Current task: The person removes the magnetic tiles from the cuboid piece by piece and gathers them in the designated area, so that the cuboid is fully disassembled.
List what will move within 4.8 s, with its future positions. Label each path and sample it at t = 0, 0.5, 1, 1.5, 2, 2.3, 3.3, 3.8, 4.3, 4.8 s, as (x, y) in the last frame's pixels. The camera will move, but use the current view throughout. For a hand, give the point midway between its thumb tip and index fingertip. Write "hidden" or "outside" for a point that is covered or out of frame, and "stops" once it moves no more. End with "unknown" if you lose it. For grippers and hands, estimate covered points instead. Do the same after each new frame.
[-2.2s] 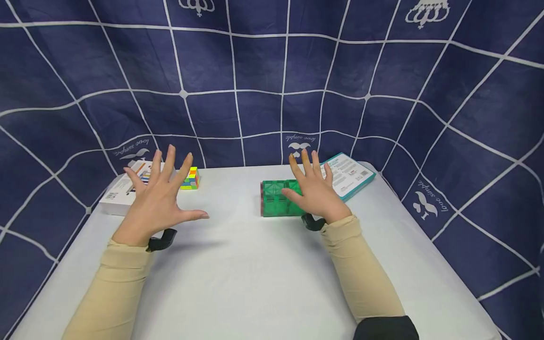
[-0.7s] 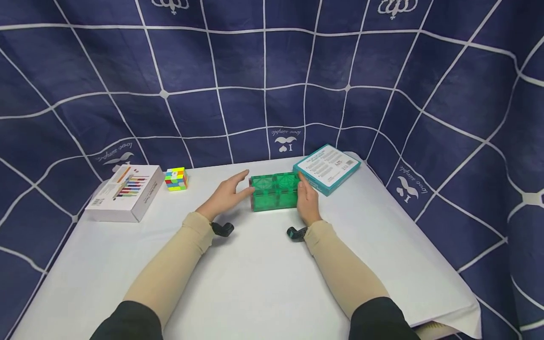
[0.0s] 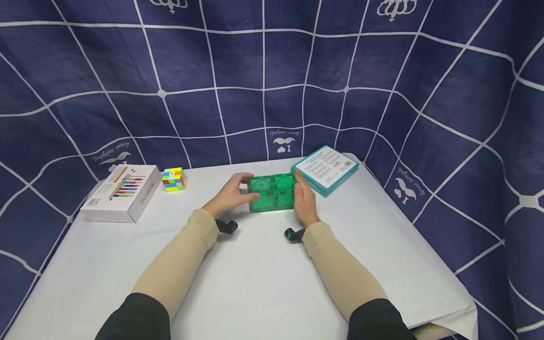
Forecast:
green square magnetic tile: (262, 183) (262, 183) (261, 184) (261, 181) (262, 181) (261, 182) (171, 219) (164, 220) (161, 222) (160, 223)
left hand: (252, 186) (252, 186) (252, 185) (253, 179) (255, 181) (252, 180) (159, 221) (150, 227) (147, 230) (146, 233)

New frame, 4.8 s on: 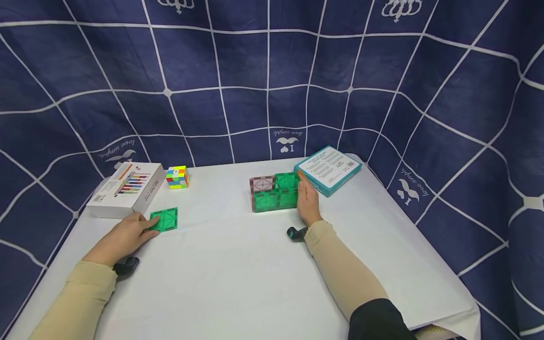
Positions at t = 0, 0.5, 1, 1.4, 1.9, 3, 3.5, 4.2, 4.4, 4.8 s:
pink square magnetic tile: (252, 195) (252, 195) (252, 195) (251, 193) (249, 193) (221, 205) (198, 212) (195, 213) stops
left hand: (150, 230) (188, 217) (249, 201) (252, 199) (248, 200) (211, 212) (186, 222) (182, 225) stops

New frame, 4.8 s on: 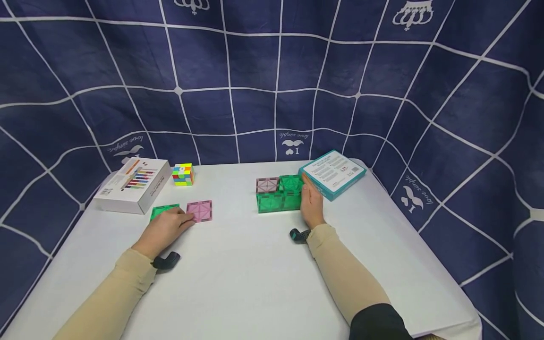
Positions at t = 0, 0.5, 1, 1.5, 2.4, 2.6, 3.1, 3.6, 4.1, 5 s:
green square magnetic tile: (269, 203) (269, 203) (269, 203) (271, 203) (270, 206) (267, 211) (226, 204) (230, 205) stops
left hand: (187, 222) (214, 208) (257, 197) (259, 198) (259, 203) (254, 200) (212, 194) (217, 195) (218, 199) (257, 180)

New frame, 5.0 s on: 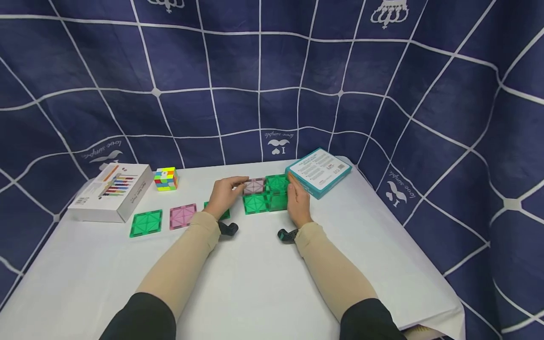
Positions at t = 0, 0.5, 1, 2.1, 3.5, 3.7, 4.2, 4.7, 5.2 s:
pink square magnetic tile: (254, 186) (253, 185) (250, 182) (157, 256) (140, 259) stops
left hand: (243, 181) (242, 181) (238, 178) (141, 241) (124, 251) (133, 245) (233, 217) (245, 204) (248, 203)

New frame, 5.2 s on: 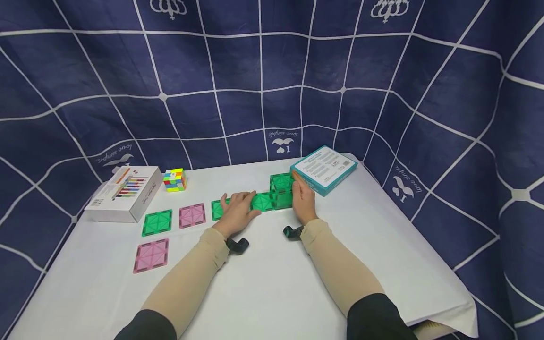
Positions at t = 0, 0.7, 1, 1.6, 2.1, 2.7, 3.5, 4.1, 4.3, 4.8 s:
green square magnetic tile: (262, 201) (263, 198) (263, 199) (261, 198) (250, 194) (186, 244) stops
left hand: (254, 202) (256, 203) (257, 203) (254, 202) (241, 200) (174, 253) (178, 260) (178, 260) (178, 261) (214, 237)
right hand: (292, 175) (292, 176) (291, 176) (291, 176) (291, 176) (290, 176) (291, 176) (286, 185) (284, 188) (284, 191)

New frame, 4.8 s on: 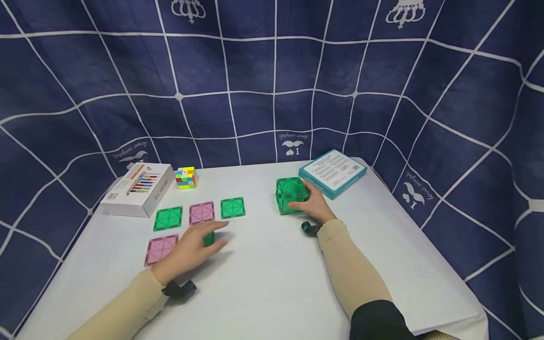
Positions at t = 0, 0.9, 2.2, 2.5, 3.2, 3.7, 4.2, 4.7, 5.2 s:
green square magnetic tile: (291, 184) (290, 185) (288, 180) (266, 199) (236, 236) stops
left hand: (223, 234) (283, 192) (280, 187) (259, 208) (227, 250) (223, 250) (220, 250) (226, 246) (265, 203)
right hand: (292, 192) (292, 192) (292, 192) (293, 192) (301, 181) stops

